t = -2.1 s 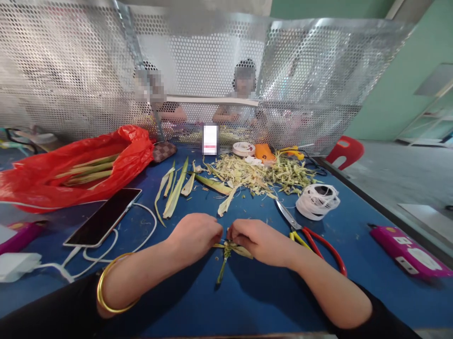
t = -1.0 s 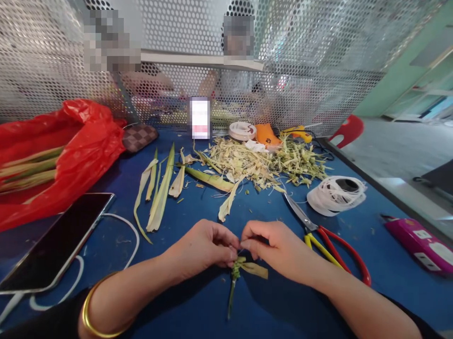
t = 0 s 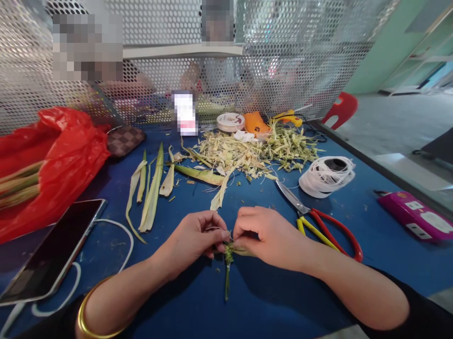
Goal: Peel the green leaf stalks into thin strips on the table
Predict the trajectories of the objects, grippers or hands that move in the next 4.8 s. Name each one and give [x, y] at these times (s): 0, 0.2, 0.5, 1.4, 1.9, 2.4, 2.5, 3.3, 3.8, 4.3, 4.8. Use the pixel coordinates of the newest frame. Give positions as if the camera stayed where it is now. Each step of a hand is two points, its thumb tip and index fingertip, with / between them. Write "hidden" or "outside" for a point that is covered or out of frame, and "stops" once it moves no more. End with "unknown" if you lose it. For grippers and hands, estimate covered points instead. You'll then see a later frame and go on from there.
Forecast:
woven green leaf figure: [229, 254] [228, 253] [228, 254] [223, 252] [227, 248] [223, 246] [222, 245] [222, 242] [220, 254] stops
left hand: [233, 233]/[226, 234] [232, 236]/[225, 236] [229, 239]/[225, 241] [219, 233]/[221, 241] [222, 232]/[226, 237] [216, 225]/[217, 230] [213, 224]/[211, 229] [220, 225]/[215, 230] [227, 233]/[221, 238] [218, 237]/[218, 240] [228, 234]/[225, 233]
right hand: [237, 240]/[240, 245] [235, 247]/[237, 250] [237, 232]/[223, 221] [237, 235]/[222, 227] [235, 230]/[226, 232] [242, 226]/[243, 232] [245, 227]/[247, 235] [234, 235]/[236, 240] [232, 237]/[235, 243] [234, 240]/[236, 250] [229, 227]/[237, 237]

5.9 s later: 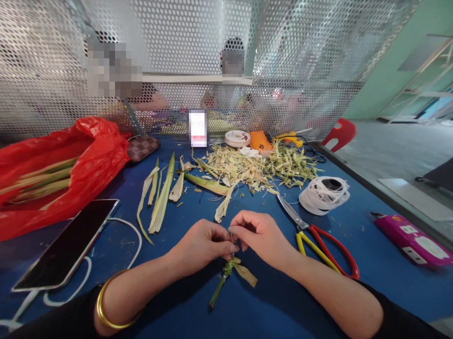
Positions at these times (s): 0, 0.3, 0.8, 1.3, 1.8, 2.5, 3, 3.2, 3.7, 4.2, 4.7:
woven green leaf figure: [229, 267] [227, 268] [229, 269] [229, 262] [228, 252] [226, 249] [225, 251] [225, 250] [224, 249] [225, 245] [226, 245]
left hand: [238, 248]/[234, 257] [237, 248]/[235, 254] [237, 251]/[236, 258] [239, 241]/[231, 253] [234, 230]/[233, 236] [227, 236]/[229, 240] [221, 234]/[225, 237] [220, 230]/[224, 236] [224, 228]/[222, 234] [224, 225]/[227, 231] [224, 227]/[227, 233]
right hand: [232, 230]/[233, 235] [232, 231]/[234, 238] [235, 226]/[230, 228] [232, 234]/[234, 238] [236, 227]/[241, 234] [238, 232]/[231, 229] [240, 238]/[226, 235] [240, 238]/[226, 234] [235, 234]/[224, 228] [240, 228]/[239, 234] [241, 227]/[239, 234]

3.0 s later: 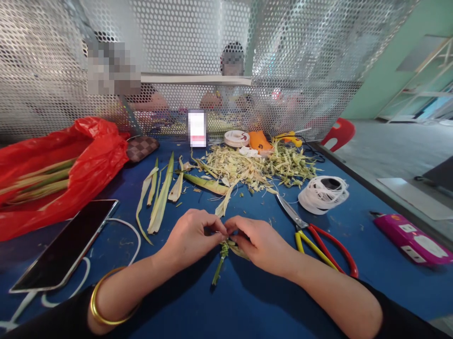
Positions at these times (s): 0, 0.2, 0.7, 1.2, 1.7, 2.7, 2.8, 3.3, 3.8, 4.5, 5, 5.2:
woven green leaf figure: [224, 250] [225, 250] [223, 249] [224, 245] [225, 245] [224, 246] [224, 245] [220, 243] [210, 236] [220, 215] [219, 218] [213, 219]
left hand: [220, 234]/[224, 237] [219, 230]/[223, 235] [223, 228]/[221, 234] [224, 225]/[226, 231] [223, 227]/[226, 233] [223, 216]/[223, 225] [223, 217]/[222, 227] [221, 221]/[219, 227] [213, 206]/[213, 210] [231, 220]/[233, 219] [224, 216]/[221, 225] [218, 214]/[211, 224]
right hand: [239, 238]/[225, 234] [239, 238]/[225, 234] [235, 234]/[224, 228] [239, 228]/[238, 233] [240, 227]/[238, 233] [230, 237]/[237, 245] [229, 237]/[238, 244] [229, 233]/[235, 239] [207, 228]/[215, 231] [231, 209]/[233, 213] [242, 197]/[243, 198] [258, 186]/[260, 187]

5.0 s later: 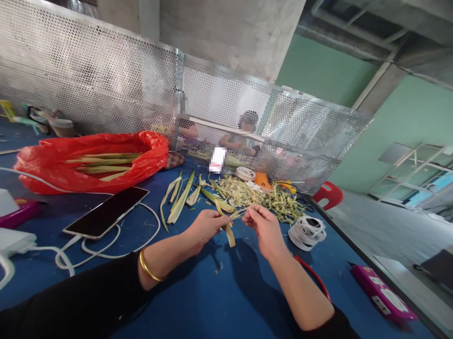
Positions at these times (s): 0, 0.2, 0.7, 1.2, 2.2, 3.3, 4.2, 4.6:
woven green leaf figure: [229, 220] [223, 221] [220, 219] [219, 218] [216, 210] [218, 212] stops
red and yellow handled scissors: [294, 257] [294, 257] [289, 254] [298, 257] [244, 228] [243, 229] [242, 228] [241, 224]
left hand: [233, 219]/[229, 226] [228, 218]/[221, 224] [223, 213]/[220, 218] [225, 211]/[219, 215] [218, 205]/[215, 211] [221, 206]/[217, 212] [226, 210]/[225, 213] [226, 208]/[225, 212]
right hand: [250, 207]/[248, 212] [261, 204]/[261, 207] [299, 274]/[299, 263] [307, 279]/[303, 256] [242, 240]/[241, 233] [240, 242]/[240, 233] [236, 237]/[240, 238] [238, 233]/[240, 231]

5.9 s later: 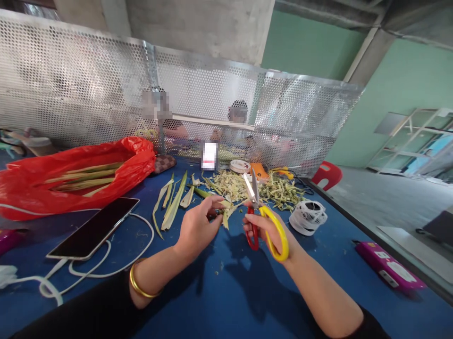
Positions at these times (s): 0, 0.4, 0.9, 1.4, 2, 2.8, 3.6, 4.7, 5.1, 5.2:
woven green leaf figure: [222, 212] [237, 228] [239, 225] [238, 226] [227, 209] [231, 223] [235, 216] [216, 205] [211, 203] [210, 203]
red and yellow handled scissors: [257, 204] [252, 210] [256, 209] [256, 211] [248, 220] [251, 218] [251, 218] [249, 219] [250, 215] [251, 212]
left hand: [222, 216]/[223, 200] [231, 228]/[240, 216] [238, 229]/[239, 216] [244, 231]/[241, 234] [227, 213]/[224, 212] [233, 219]/[234, 220] [235, 216]/[237, 221] [220, 206]/[218, 202] [216, 201]/[211, 201] [215, 201]/[209, 201]
right hand: [248, 213]/[248, 205] [239, 221]/[242, 210] [243, 221]/[246, 208] [244, 220]/[245, 207] [252, 226]/[251, 215] [229, 232]/[233, 244] [236, 225]/[236, 236] [264, 239]/[254, 215] [264, 230]/[253, 209] [264, 228]/[253, 208]

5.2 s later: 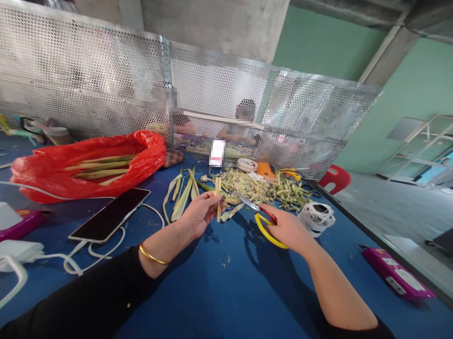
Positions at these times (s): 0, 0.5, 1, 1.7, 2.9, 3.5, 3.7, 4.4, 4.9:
woven green leaf figure: [219, 198] [213, 193] [213, 189] [215, 191] [222, 197] [240, 214] [241, 213] [249, 216] [248, 221]
red and yellow handled scissors: [257, 209] [258, 205] [248, 213] [247, 215] [254, 218] [257, 230] stops
left hand: [223, 196]/[218, 196] [220, 195]/[214, 192] [220, 195]/[212, 191] [221, 197]/[213, 193] [227, 196]/[222, 196] [240, 206]/[240, 213] [243, 212]/[241, 216] [244, 217]/[247, 204] [251, 225]/[247, 225]
right hand: [270, 225]/[259, 206] [254, 219]/[257, 201] [248, 227]/[247, 208] [248, 228]/[245, 211] [259, 226]/[260, 220] [245, 221]/[247, 230] [246, 220]/[249, 230] [252, 220]/[253, 232] [253, 213]/[254, 221]

